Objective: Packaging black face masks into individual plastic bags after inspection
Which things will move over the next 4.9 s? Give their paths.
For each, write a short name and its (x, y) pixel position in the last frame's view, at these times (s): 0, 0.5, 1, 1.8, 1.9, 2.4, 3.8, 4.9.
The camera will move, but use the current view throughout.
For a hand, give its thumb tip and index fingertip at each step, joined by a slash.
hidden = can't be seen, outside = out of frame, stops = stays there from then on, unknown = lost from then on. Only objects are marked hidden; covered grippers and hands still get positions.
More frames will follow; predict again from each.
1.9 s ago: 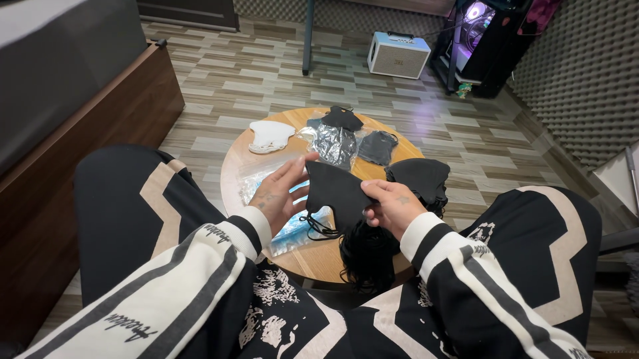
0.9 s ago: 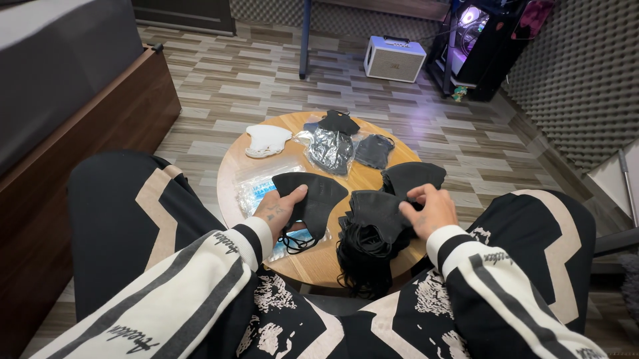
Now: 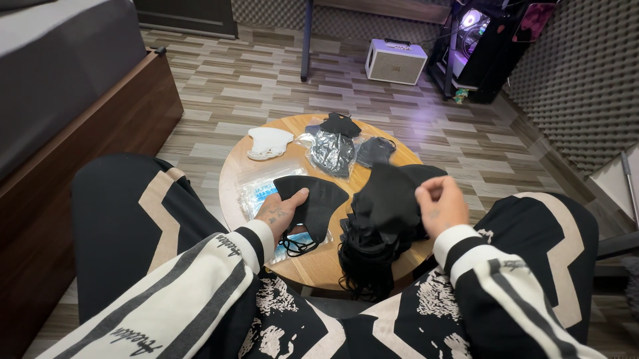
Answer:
stack of black face masks: (315, 202) (298, 195) (315, 205) (327, 199) (325, 199) (328, 205) (318, 201) (322, 203)
black face mask: (391, 194) (347, 202) (320, 199) hidden hidden hidden hidden hidden
black face mask: hidden hidden hidden hidden hidden hidden (385, 209) (327, 197)
left hand: (314, 186)/(303, 197) (308, 186)/(296, 198) (313, 167)/(311, 189) (295, 165)/(308, 162) (296, 165)/(308, 162) (328, 189)/(330, 201) (311, 185)/(310, 197) (308, 169)/(319, 188)
right hand: (419, 190)/(425, 188) (374, 188)/(371, 180) (343, 191)/(350, 189) (348, 186)/(343, 191) (347, 186)/(341, 192) (347, 181)/(344, 190) (409, 218)/(422, 204) (353, 189)/(359, 191)

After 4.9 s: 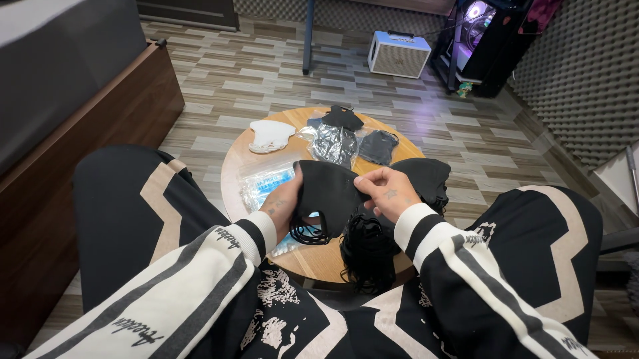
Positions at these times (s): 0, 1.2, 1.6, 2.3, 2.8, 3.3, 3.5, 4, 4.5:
stack of black face masks: (324, 196) (331, 192) (320, 193) (320, 193) (320, 194) (311, 191) (303, 191) (323, 196) (327, 196)
black face mask: hidden hidden (380, 204) (380, 204) (389, 201) (358, 198) (332, 198) (326, 191) hidden
left hand: (311, 162)/(321, 182) (316, 159)/(329, 171) (319, 179)/(314, 192) (319, 180)/(315, 192) (321, 178)/(315, 191) (320, 178)/(313, 190) (321, 173)/(313, 189) (319, 169)/(325, 190) (322, 171)/(324, 183)
right hand: (356, 183)/(361, 185) (353, 174)/(349, 180) (376, 184)/(376, 186) (399, 221)/(418, 201) (420, 197)/(423, 194) (381, 187)/(380, 182) (359, 190)/(363, 190) (349, 179)/(355, 179) (351, 175)/(348, 184)

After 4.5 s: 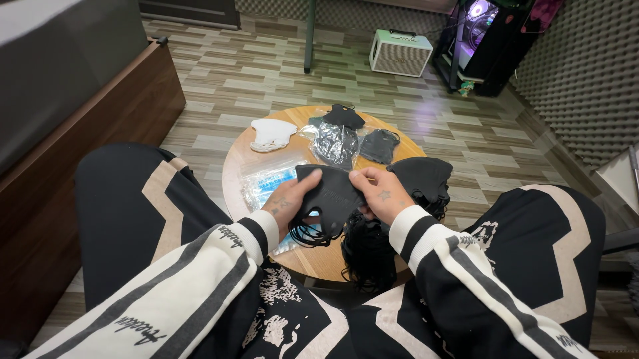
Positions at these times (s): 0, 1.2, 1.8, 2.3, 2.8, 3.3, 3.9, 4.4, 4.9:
stack of black face masks: (329, 195) (316, 187) (316, 189) (318, 190) (316, 187) (310, 189) (321, 194) (329, 193) (334, 193)
black face mask: hidden (384, 203) (384, 203) (393, 193) (375, 193) (363, 170) (325, 187) hidden hidden
left hand: (324, 170)/(325, 182) (310, 177)/(305, 187) (311, 179)/(306, 189) (311, 180)/(308, 188) (308, 179)/(303, 187) (304, 180)/(296, 188) (326, 175)/(327, 185) (320, 166)/(322, 175) (303, 155)/(316, 156)
right hand: (352, 174)/(349, 183) (389, 182)/(388, 180) (406, 219)/(421, 200) (422, 187)/(425, 186) (386, 178)/(385, 177) (386, 158)/(385, 154) (347, 180)/(355, 175) (348, 173)/(348, 177) (354, 174)/(346, 180)

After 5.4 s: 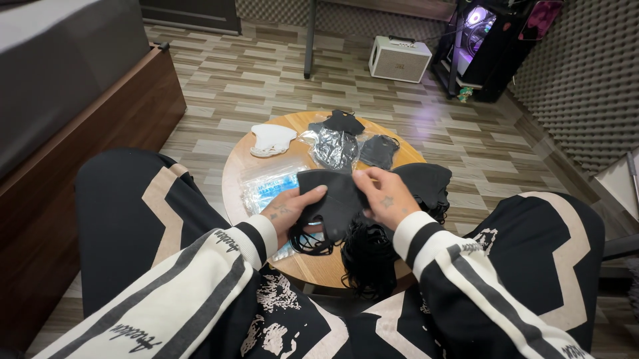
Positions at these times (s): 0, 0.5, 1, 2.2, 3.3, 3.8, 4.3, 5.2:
stack of black face masks: (330, 200) (317, 198) (317, 197) (317, 205) (333, 199) (332, 198) (318, 194) (319, 194)
black face mask: hidden (382, 208) (382, 208) (327, 199) hidden hidden hidden hidden
left hand: (329, 186)/(329, 194) (310, 186)/(306, 193) (309, 187)/(306, 193) (322, 184)/(320, 194) (303, 162)/(316, 162) (327, 173)/(333, 185) (316, 184)/(308, 192) (317, 184)/(310, 191)
right hand: (354, 175)/(352, 183) (390, 222)/(403, 204) (397, 217)/(416, 201) (352, 191)/(357, 189) (353, 182)/(346, 188) (352, 174)/(345, 181) (393, 201)/(398, 193) (412, 205)/(416, 201)

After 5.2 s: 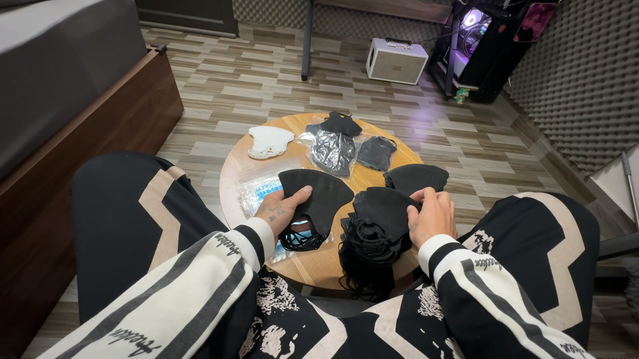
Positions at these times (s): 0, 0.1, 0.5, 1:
black face mask: (384, 208) (390, 206) (370, 209) (324, 198)
left hand: (315, 187)/(308, 194) (315, 187)/(309, 194) (317, 186)/(311, 195) (326, 189)/(323, 198)
right hand: (410, 207)/(415, 202) (415, 201)/(416, 197) (389, 196)/(388, 190) (348, 191)/(353, 188)

